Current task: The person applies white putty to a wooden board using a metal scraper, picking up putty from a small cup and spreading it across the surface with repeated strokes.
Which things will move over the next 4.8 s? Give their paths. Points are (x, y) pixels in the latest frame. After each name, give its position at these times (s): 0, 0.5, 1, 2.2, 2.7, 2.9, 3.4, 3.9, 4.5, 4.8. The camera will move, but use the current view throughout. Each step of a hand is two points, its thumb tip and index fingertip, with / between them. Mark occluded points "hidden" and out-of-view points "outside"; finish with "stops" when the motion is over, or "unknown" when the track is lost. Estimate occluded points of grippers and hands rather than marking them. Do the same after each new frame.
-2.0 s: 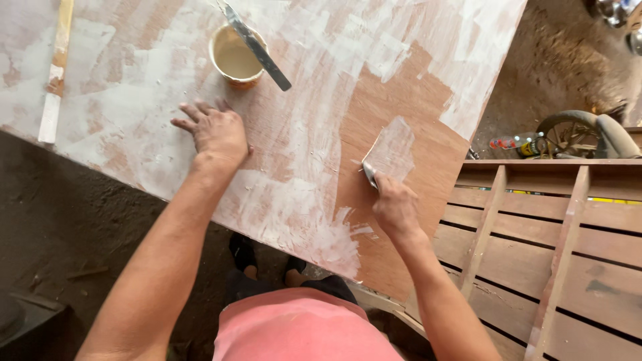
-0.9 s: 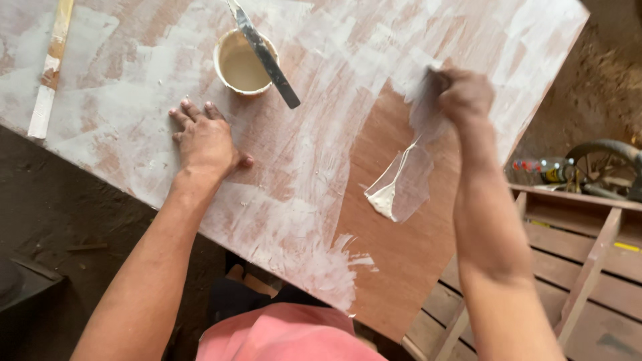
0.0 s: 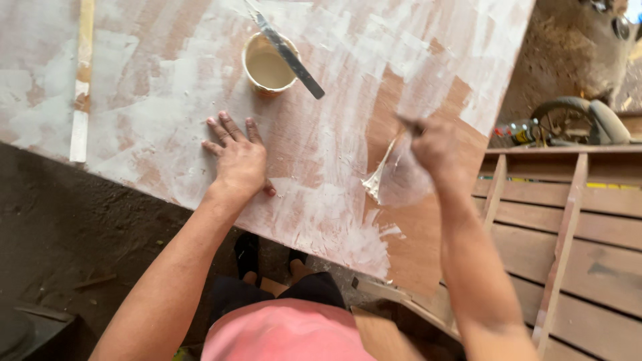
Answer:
flat metal scraper: (409, 125) (356, 150) (389, 76) (372, 133) (435, 105) (371, 199) (412, 219) (444, 176) (450, 111) (409, 196)
right hand: (410, 128)/(406, 124) (371, 151)/(365, 144) (399, 93)/(386, 75) (384, 138)/(378, 133) (442, 114)/(428, 102) (389, 202)/(378, 190) (405, 226)/(408, 218) (446, 182)/(439, 180) (454, 123)/(448, 119) (427, 181)/(417, 174)

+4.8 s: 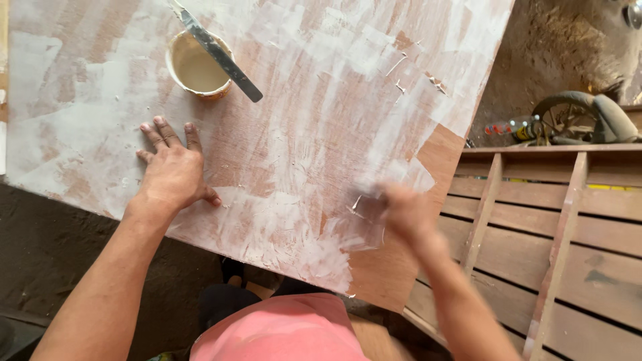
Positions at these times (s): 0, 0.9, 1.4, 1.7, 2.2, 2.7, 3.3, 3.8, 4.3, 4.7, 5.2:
flat metal scraper: (371, 202) (407, 47) (385, 45) (426, 29) (460, 44) (450, 114) (465, 124) (486, 91) (440, 89) (397, 0) (386, 11)
left hand: (221, 205)/(185, 122) (222, 203)/(188, 123) (223, 202)/(189, 122) (222, 204)/(188, 122) (224, 193)/(192, 119) (239, 195)/(199, 126) (255, 197)/(214, 127) (254, 199)/(213, 128) (272, 177)/(229, 115) (306, 141)/(279, 94) (303, 138)/(278, 90)
right hand: (391, 185)/(380, 178) (417, 58)/(410, 61) (391, 60)/(389, 51) (427, 42)/(417, 42) (461, 52)/(452, 48) (458, 107)/(450, 102) (463, 127)/(453, 120) (486, 107)/(475, 100) (443, 91)/(439, 92) (404, 7)/(397, 9) (398, 20)/(393, 25)

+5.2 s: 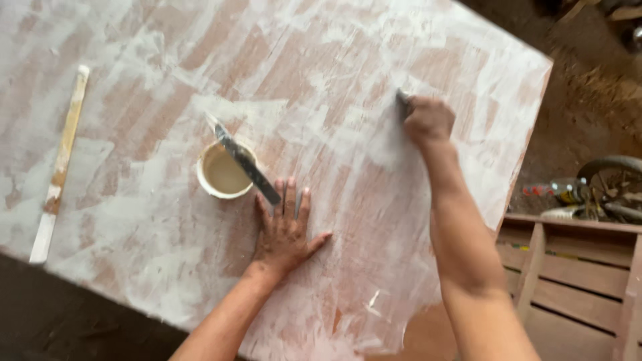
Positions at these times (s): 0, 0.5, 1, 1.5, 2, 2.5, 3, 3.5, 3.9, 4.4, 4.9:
flat metal scraper: (404, 102) (366, 136) (408, 294) outside outside (334, 348) outside (462, 241) (415, 189) (426, 127) (438, 69)
left hand: (327, 231)/(304, 187) (321, 236)/(300, 194) (326, 239)/(310, 203) (329, 246)/(312, 209) (329, 243)/(313, 206) (325, 244)/(310, 207) (328, 241)/(312, 204) (321, 229)/(306, 194) (312, 227)/(297, 193) stops
right hand: (417, 110)/(412, 114) (382, 145)/(375, 143) (411, 303)/(403, 290) outside outside/(337, 358) outside/(336, 347) outside (468, 245)/(462, 229) (423, 189)/(408, 179) (436, 128)/(423, 120) (422, 97)/(418, 88)

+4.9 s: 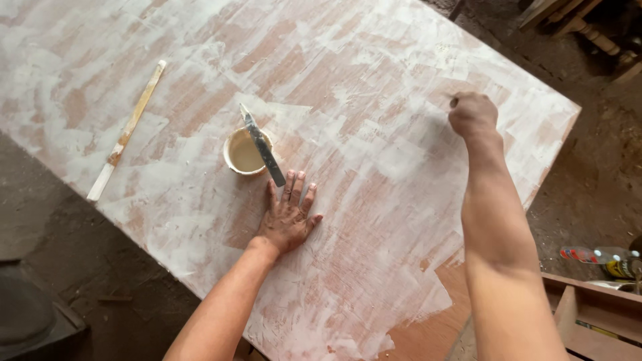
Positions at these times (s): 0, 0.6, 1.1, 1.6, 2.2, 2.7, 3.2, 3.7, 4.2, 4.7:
small putty cup: (248, 151) (248, 151) (248, 151) (248, 151) (240, 173) (297, 297) outside outside outside outside
long metal knife: (263, 146) (263, 146) (263, 146) (263, 146) (250, 164) (277, 324) outside outside outside outside
flat metal scraper: (452, 99) (445, 94) (358, 326) (296, 328) (285, 341) stops
left hand: (320, 215)/(312, 185) (322, 213)/(314, 183) (301, 212)/(295, 184) (239, 202)/(199, 161) (249, 194)/(217, 150) (293, 316)/(288, 267) outside/(366, 346) outside/(374, 342) outside/(357, 343) outside
right hand: (438, 123)/(436, 115) (455, 98)/(445, 93) (374, 324)/(371, 312) (313, 322)/(329, 310) (272, 195)/(278, 192) (322, 360)/(329, 337) outside outside outside outside

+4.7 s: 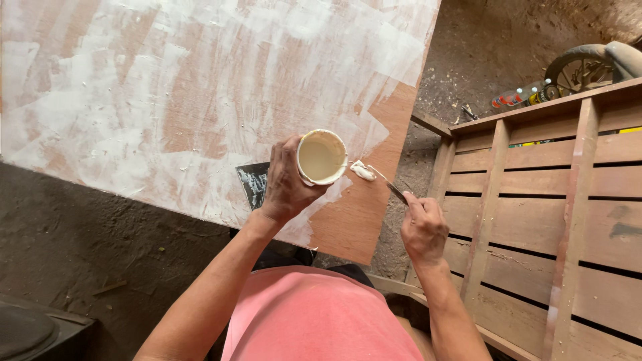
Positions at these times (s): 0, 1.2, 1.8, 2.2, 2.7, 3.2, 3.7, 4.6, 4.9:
small putty cup: (320, 157) (350, 173) (334, 157) (297, 148) (244, 138) (168, 91) (133, 76) stops
long metal knife: (391, 187) (360, 184) (399, 180) (394, 169) (276, 130) (135, 74) stops
flat metal scraper: (254, 183) (254, 183) (254, 183) (254, 183) (254, 183) (260, 186) (308, 203) (371, 117) (358, 167)
left hand: (331, 179)/(305, 137) (349, 189)/(340, 149) (338, 175)/(321, 135) (309, 168)/(279, 128) (262, 163)/(228, 118) (198, 114)/(151, 75) (186, 149)/(152, 117) (243, 162)/(228, 97) (236, 159)/(219, 95)
right hand: (409, 207)/(407, 192) (386, 193)/(383, 188) (424, 193)/(419, 186) (411, 187)/(408, 175) (304, 155)/(305, 146) (254, 196)/(285, 165) (310, 203)/(318, 196) (380, 132)/(369, 121) (364, 157)/(364, 147)

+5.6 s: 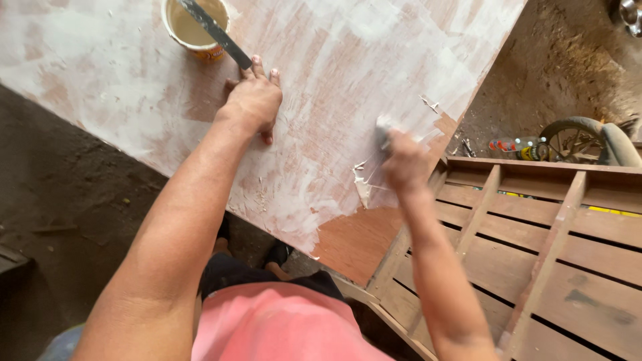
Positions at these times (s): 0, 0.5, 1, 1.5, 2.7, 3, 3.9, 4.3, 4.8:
flat metal scraper: (386, 132) (381, 146) (412, 172) (399, 188) (334, 229) (275, 252) (390, 177) (346, 265) (317, 269)
left hand: (267, 143)/(273, 70) (265, 141)/(270, 66) (265, 141)/(271, 67) (263, 143)/(269, 65) (252, 142)/(268, 88) (252, 141)/(268, 81) (251, 145)/(264, 78) (249, 150)/(262, 86) (263, 147)/(274, 87)
right hand: (387, 135)/(387, 139) (405, 145)/(391, 140) (434, 172)/(421, 162) (412, 191)/(404, 185) (336, 227)/(336, 226) (281, 265)/(279, 244) (403, 193)/(392, 178) (357, 282)/(349, 261) (313, 279)/(314, 261)

